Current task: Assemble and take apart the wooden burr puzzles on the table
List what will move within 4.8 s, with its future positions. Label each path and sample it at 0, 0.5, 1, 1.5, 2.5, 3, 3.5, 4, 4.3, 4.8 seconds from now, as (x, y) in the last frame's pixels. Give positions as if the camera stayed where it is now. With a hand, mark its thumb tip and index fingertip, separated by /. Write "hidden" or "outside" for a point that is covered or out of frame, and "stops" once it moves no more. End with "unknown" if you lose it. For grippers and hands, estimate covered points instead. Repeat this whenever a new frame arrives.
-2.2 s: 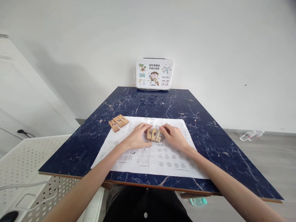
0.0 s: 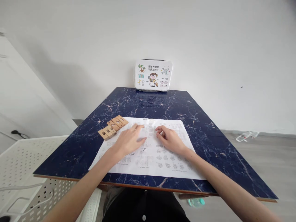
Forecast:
left hand: (146, 137)/(144, 128) (155, 133)/(156, 131) (154, 133)/(156, 132) (154, 134)/(156, 132) (154, 134)/(156, 133) (154, 134)/(156, 133) (154, 134)/(156, 132) (149, 129)/(151, 128) (137, 123)/(136, 118) (135, 122)/(126, 117)

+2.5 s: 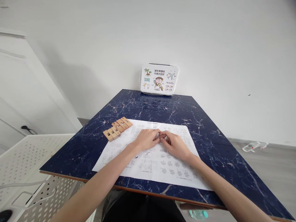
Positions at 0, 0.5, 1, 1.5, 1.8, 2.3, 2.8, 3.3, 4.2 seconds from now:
left hand: (159, 137)/(160, 136) (159, 137)/(160, 137) (158, 137)/(161, 136) (153, 132)/(156, 131) (142, 125)/(141, 120) (140, 125)/(131, 118) (140, 124)/(130, 119) (141, 125)/(132, 118) (137, 122)/(128, 116)

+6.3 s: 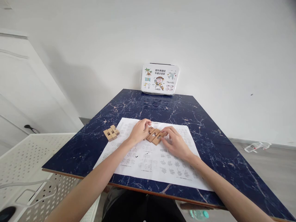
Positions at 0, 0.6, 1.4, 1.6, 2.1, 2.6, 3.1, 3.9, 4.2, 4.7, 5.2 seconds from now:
brown slotted wooden puzzle piece: (150, 131) (151, 133) (152, 131) (152, 129) (154, 130) (154, 132) (158, 133) (163, 137) (163, 138) (163, 138) hidden
brown slotted wooden puzzle piece: (159, 138) (160, 138) (163, 135) (164, 135) (162, 131) (162, 132) (159, 134) (157, 137) (156, 137) (157, 137) hidden
left hand: (148, 124)/(152, 124) (150, 126)/(146, 134) (155, 127)/(147, 135) (153, 126)/(146, 131) (151, 121)/(150, 127) (152, 122)/(150, 128) (156, 124)/(153, 129) (155, 122)/(155, 128) stops
right hand: (163, 138)/(161, 134) (157, 143)/(161, 131) (160, 140)/(164, 130) (160, 138)/(165, 130) (162, 139)/(164, 125) (161, 142)/(164, 126) (160, 145)/(161, 126) (158, 149)/(159, 128) (157, 150)/(158, 129) (157, 150)/(158, 129) (160, 141)/(157, 130)

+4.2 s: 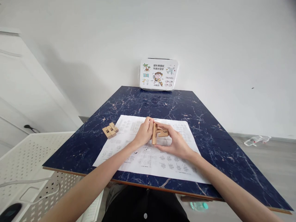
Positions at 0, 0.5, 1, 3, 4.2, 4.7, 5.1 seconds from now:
brown slotted wooden puzzle piece: (161, 134) (161, 134) hidden hidden (157, 121) stops
brown slotted wooden puzzle piece: (151, 133) (151, 133) (151, 133) (154, 130) (156, 127) stops
right hand: (156, 146)/(156, 125) (155, 146)/(156, 125) (159, 138)/(155, 126) (159, 133)/(162, 136) (161, 130)/(163, 132) stops

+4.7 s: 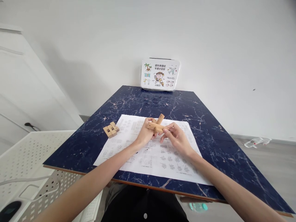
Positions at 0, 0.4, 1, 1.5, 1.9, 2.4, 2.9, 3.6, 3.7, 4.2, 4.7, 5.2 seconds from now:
light notched wooden puzzle piece: (108, 132) (108, 132) (108, 132) (108, 132) (108, 132) (108, 132) (108, 132) (108, 132) (108, 132) (108, 132) (108, 131) (129, 134)
light notched wooden puzzle piece: (112, 130) (112, 130) (112, 130) (112, 130) (112, 130) (112, 130) (112, 130) (112, 130) (112, 130) (112, 130) (112, 130) (134, 132)
light notched wooden puzzle piece: (115, 126) (115, 126) (115, 126) (115, 126) (115, 126) (115, 126) (115, 126) (115, 126) (115, 126) (115, 126) (115, 127) (137, 131)
brown slotted wooden puzzle piece: (159, 121) (160, 122) (163, 119) (164, 118) (165, 120) (168, 117) (174, 114) (191, 121) stops
brown slotted wooden puzzle piece: (157, 126) (157, 127) (160, 125) (161, 125) (161, 127) (165, 121) (173, 113) (192, 123) stops
brown slotted wooden puzzle piece: (158, 130) (159, 130) (160, 129) (162, 128) (163, 129) (165, 126) (175, 116) (188, 121) stops
left hand: (161, 126)/(154, 122) (159, 127)/(156, 122) (158, 120)/(159, 119) (162, 118)/(162, 119) (161, 119)/(165, 121) (165, 125)/(168, 123) (162, 121)/(164, 121) (162, 122)/(163, 124) (163, 122)/(164, 125) (149, 129)/(150, 126) (120, 132)/(111, 120) (139, 138)/(134, 122)
right hand: (164, 129)/(165, 132) (164, 130)/(166, 133) (166, 128)/(167, 130) (166, 128)/(168, 131) (166, 128)/(167, 131) (170, 124)/(169, 126) (177, 119)/(176, 122) (178, 119)/(180, 123) (174, 120)/(176, 125) (164, 127)/(167, 134) stops

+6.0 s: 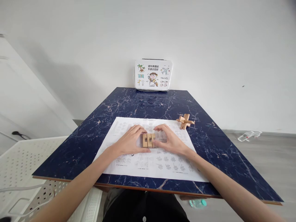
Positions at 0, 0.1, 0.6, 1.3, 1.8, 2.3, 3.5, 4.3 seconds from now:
light notched wooden puzzle piece: (145, 141) (144, 141) (142, 134) (144, 134) (145, 134) (147, 135) (143, 127) (142, 127)
light notched wooden puzzle piece: (149, 141) (149, 141) (149, 141) (149, 141) (149, 141) (149, 141) (149, 141) (155, 137)
light notched wooden puzzle piece: (154, 140) (153, 140) (154, 141) (158, 129) (154, 129) (150, 134) (142, 125) (141, 126)
left hand: (151, 152)/(149, 135) (150, 152)/(146, 136) (146, 143)/(145, 128) (148, 143)/(146, 127) (149, 142)/(146, 126) (153, 144)/(150, 129) (148, 134)/(144, 122) (148, 133)/(143, 122)
right hand: (153, 140)/(154, 131) (152, 145)/(153, 130) (152, 150)/(152, 136) (156, 138)/(154, 122) (157, 132)/(152, 130) (155, 136)/(153, 133) (152, 141)/(152, 129) (151, 143)/(155, 135)

